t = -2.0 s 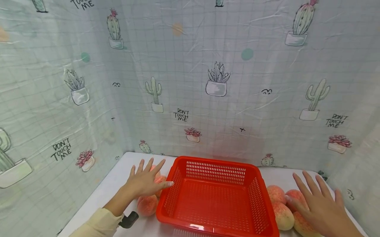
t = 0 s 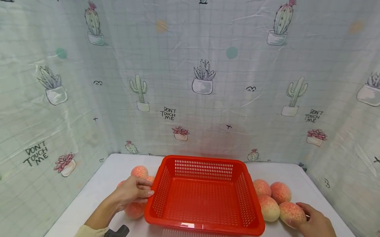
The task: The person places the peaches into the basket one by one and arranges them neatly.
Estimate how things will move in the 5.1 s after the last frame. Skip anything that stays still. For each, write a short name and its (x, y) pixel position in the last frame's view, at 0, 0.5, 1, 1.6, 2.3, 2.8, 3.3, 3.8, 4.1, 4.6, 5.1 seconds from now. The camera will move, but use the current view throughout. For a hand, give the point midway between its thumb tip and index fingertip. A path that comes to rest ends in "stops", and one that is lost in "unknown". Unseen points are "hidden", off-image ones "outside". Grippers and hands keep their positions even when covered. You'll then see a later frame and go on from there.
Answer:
pink and yellow peach: (294, 214) (297, 214) (300, 210) (294, 200) (284, 194) (274, 189) (263, 184) (256, 180) (251, 176) (242, 172) (238, 169)

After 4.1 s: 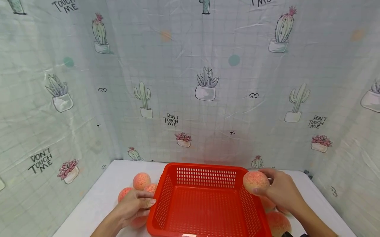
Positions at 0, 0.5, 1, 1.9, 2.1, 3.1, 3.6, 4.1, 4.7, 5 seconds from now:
pink and yellow peach: (256, 182) (247, 178) (242, 175) (235, 177) (234, 178) (231, 182) (230, 183) (229, 184) (227, 186) (227, 187)
right hand: (254, 181) (244, 177) (239, 173) (233, 176) (232, 177) (229, 181) (228, 183) (227, 184) (225, 185) (224, 187)

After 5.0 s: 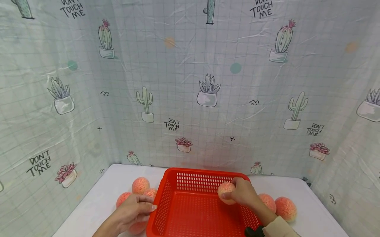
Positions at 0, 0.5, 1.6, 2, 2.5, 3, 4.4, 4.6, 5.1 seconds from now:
pink peach: (285, 209) (285, 209) (285, 209) (285, 209) (285, 209) (285, 209) (290, 204) (291, 203) (288, 200)
right hand: (225, 193) (225, 192) (224, 193) (227, 189) (245, 180) (275, 189) (290, 203) (291, 202) (288, 197)

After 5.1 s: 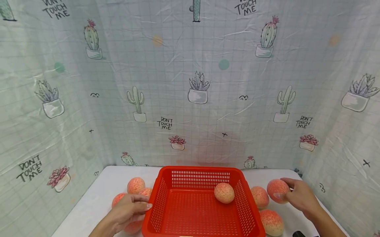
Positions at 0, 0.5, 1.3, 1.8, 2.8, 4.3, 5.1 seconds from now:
pink peach: (278, 191) (273, 188) (263, 185) (255, 183) (241, 182) (225, 181) (218, 178)
right hand: (279, 189) (274, 186) (261, 182) (253, 180) (237, 180) (221, 180) (214, 179)

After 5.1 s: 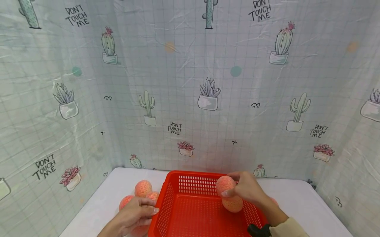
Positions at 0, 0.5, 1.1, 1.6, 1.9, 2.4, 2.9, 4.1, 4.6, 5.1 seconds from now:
pink peach: (226, 187) (222, 187) (219, 187) (216, 188) (215, 190) (212, 192) (213, 196) (215, 200) stops
right hand: (222, 187) (219, 188) (215, 186) (213, 187) (211, 189) (209, 191) (208, 195) (222, 190) (243, 193) (274, 215)

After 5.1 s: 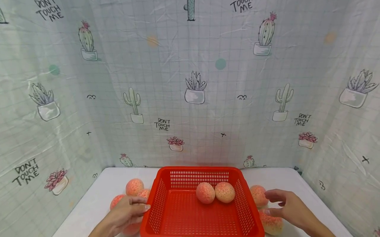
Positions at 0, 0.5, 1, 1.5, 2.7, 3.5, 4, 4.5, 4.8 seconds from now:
pink and yellow peach: (271, 223) (271, 221) (271, 220) (275, 214) (263, 206) (243, 205) (231, 200) (220, 196) (214, 195)
right hand: (261, 202) (263, 219) (265, 223) (271, 215) (262, 206) (241, 206) (229, 203) (218, 200) (212, 199)

